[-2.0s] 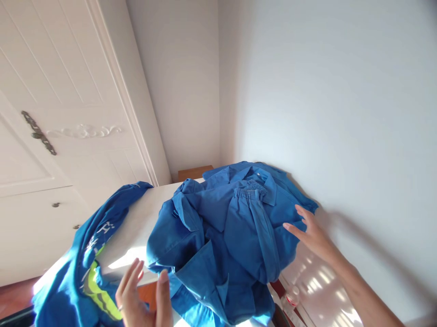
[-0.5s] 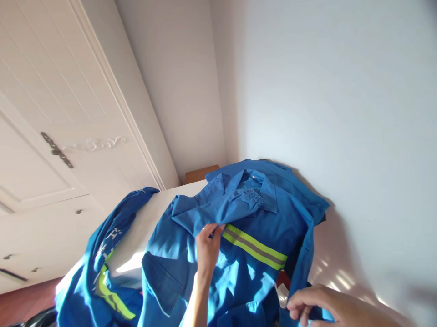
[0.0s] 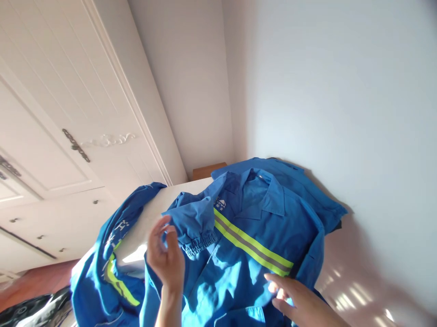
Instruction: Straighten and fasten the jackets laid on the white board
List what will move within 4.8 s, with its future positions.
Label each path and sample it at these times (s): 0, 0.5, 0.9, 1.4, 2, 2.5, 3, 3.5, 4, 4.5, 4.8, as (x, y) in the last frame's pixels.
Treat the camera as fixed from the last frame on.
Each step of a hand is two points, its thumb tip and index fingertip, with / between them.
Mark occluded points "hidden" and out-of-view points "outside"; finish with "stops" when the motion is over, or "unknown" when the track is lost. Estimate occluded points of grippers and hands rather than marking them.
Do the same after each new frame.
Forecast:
blue collared work jacket with reflective stripe: (232, 253) (234, 253) (231, 255) (226, 253) (227, 253) (225, 255) (222, 255) (211, 259) (202, 273) (201, 275) (201, 276)
left hand: (173, 227)/(168, 220) (222, 226)/(218, 221) (234, 236)/(233, 223) (238, 241)/(243, 243) (232, 245)/(233, 237) (228, 248)/(232, 239) (227, 251)/(230, 251) (203, 263)/(204, 260) (187, 271)/(195, 259) (181, 268)/(190, 261) (183, 266)/(190, 260)
right hand: (276, 298)/(264, 277) (246, 249)/(244, 236) (247, 248)/(247, 237) (240, 235)/(240, 235) (240, 235)/(239, 241) (243, 243)/(242, 247) (229, 254)/(233, 253) (212, 256)/(210, 260) (198, 269)/(196, 264) (192, 268)/(193, 265) (195, 265)/(190, 264)

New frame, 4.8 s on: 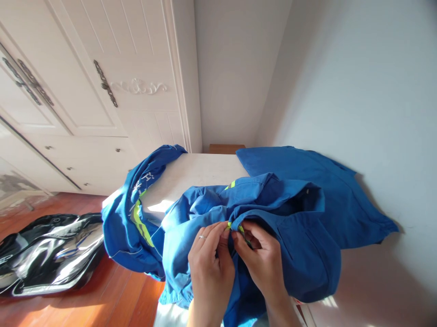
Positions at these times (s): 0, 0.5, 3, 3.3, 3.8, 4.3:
blue collared work jacket with reflective stripe: (246, 245) (244, 247) (256, 240) (250, 237) stops
left hand: (223, 230)/(231, 226) (219, 230)/(231, 229) (237, 245)/(247, 253) (233, 236)/(233, 250) (235, 237)/(234, 246) (234, 239)/(239, 247)
right hand: (235, 232)/(229, 230) (234, 233)/(231, 230) (271, 203)/(277, 196) (257, 240)/(263, 229) (238, 246)/(237, 244) (245, 238)/(236, 232)

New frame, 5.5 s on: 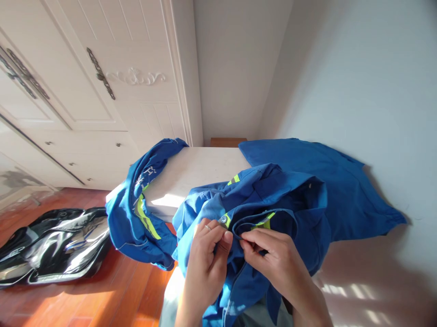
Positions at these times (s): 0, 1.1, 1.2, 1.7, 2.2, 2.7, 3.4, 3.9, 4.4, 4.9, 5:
left hand: (229, 230)/(223, 254) (244, 240)/(239, 239) (241, 237)/(241, 236) (236, 228)/(238, 240) (239, 230)/(241, 235) (241, 233)/(242, 238) (235, 238)/(240, 247) (235, 234)/(234, 249) (233, 226)/(226, 247) (238, 229)/(233, 243) (239, 230)/(235, 235)
right hand: (245, 240)/(240, 248) (244, 234)/(240, 236) (245, 233)/(239, 233) (249, 230)/(239, 226) (248, 231)/(240, 228) (249, 232)/(241, 233) (251, 237)/(246, 246) (247, 246)/(250, 252) (244, 240)/(235, 230) (246, 239)/(242, 239) (246, 239)/(244, 241)

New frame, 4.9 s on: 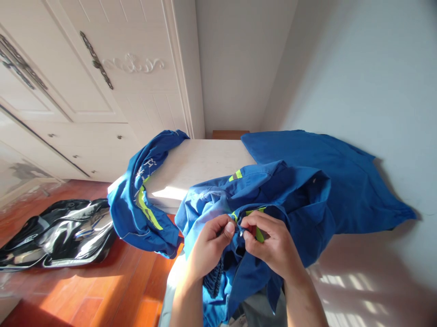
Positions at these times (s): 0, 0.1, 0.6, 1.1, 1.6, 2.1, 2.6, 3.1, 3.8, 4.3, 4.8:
left hand: (238, 222)/(232, 235) (239, 223)/(235, 227) (218, 214)/(217, 220) (225, 247)/(239, 243) (240, 232)/(250, 235) (231, 223)/(234, 227) (227, 223)/(229, 240) (225, 223)/(223, 246) (222, 223)/(223, 245) (223, 209)/(227, 204) (218, 196)/(221, 182)
right hand: (246, 232)/(242, 232) (246, 232)/(244, 234) (260, 227)/(260, 226) (279, 214)/(278, 205) (287, 212)/(290, 199) (238, 242)/(235, 225) (242, 226)/(232, 219) (240, 234)/(231, 220) (241, 228)/(235, 219) (233, 200)/(227, 189) (229, 195)/(230, 184)

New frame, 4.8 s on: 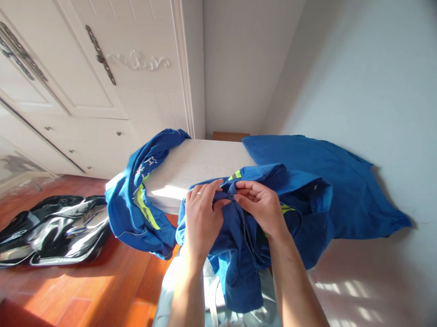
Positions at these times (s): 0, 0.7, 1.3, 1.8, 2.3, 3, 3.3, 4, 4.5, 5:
blue collared work jacket with reflective stripe: (254, 225) (255, 222) (256, 221) (257, 220) (257, 222) (256, 222) (256, 223) (257, 218) (261, 212) (262, 213)
left hand: (220, 196)/(224, 183) (227, 190)/(221, 175) (221, 189)/(225, 184) (222, 187)/(215, 188) (222, 193)/(212, 193) (221, 194)/(215, 192) (221, 193)/(215, 188) (222, 207)/(230, 201) (233, 210)/(239, 206) (235, 206)/(236, 199)
right hand: (232, 197)/(232, 186) (232, 181)/(234, 173) (231, 182)/(232, 172) (233, 186)/(237, 168) (231, 188)/(229, 171) (227, 194)/(227, 173) (228, 189)/(225, 177) (246, 180)/(252, 173) (256, 179)/(261, 170) (246, 209)/(239, 204)

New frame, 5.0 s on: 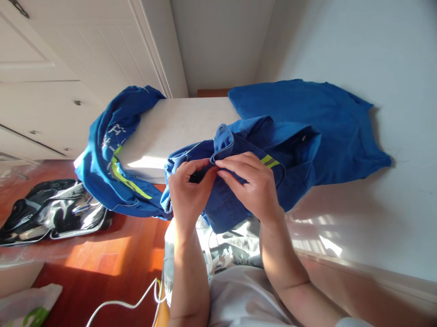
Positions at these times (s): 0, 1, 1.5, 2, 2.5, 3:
blue collared work jacket with reflective stripe: (240, 171) (233, 175) stops
left hand: (213, 167)/(213, 160) (205, 170)/(210, 157) (201, 166)/(202, 164) (206, 167)/(202, 167) (203, 175)/(187, 192) (206, 180)/(180, 194)
right hand: (222, 168)/(213, 164) (222, 165)/(215, 163) (214, 164)/(207, 157) (217, 165)/(210, 157) (217, 176)/(217, 167) (217, 180)/(214, 168)

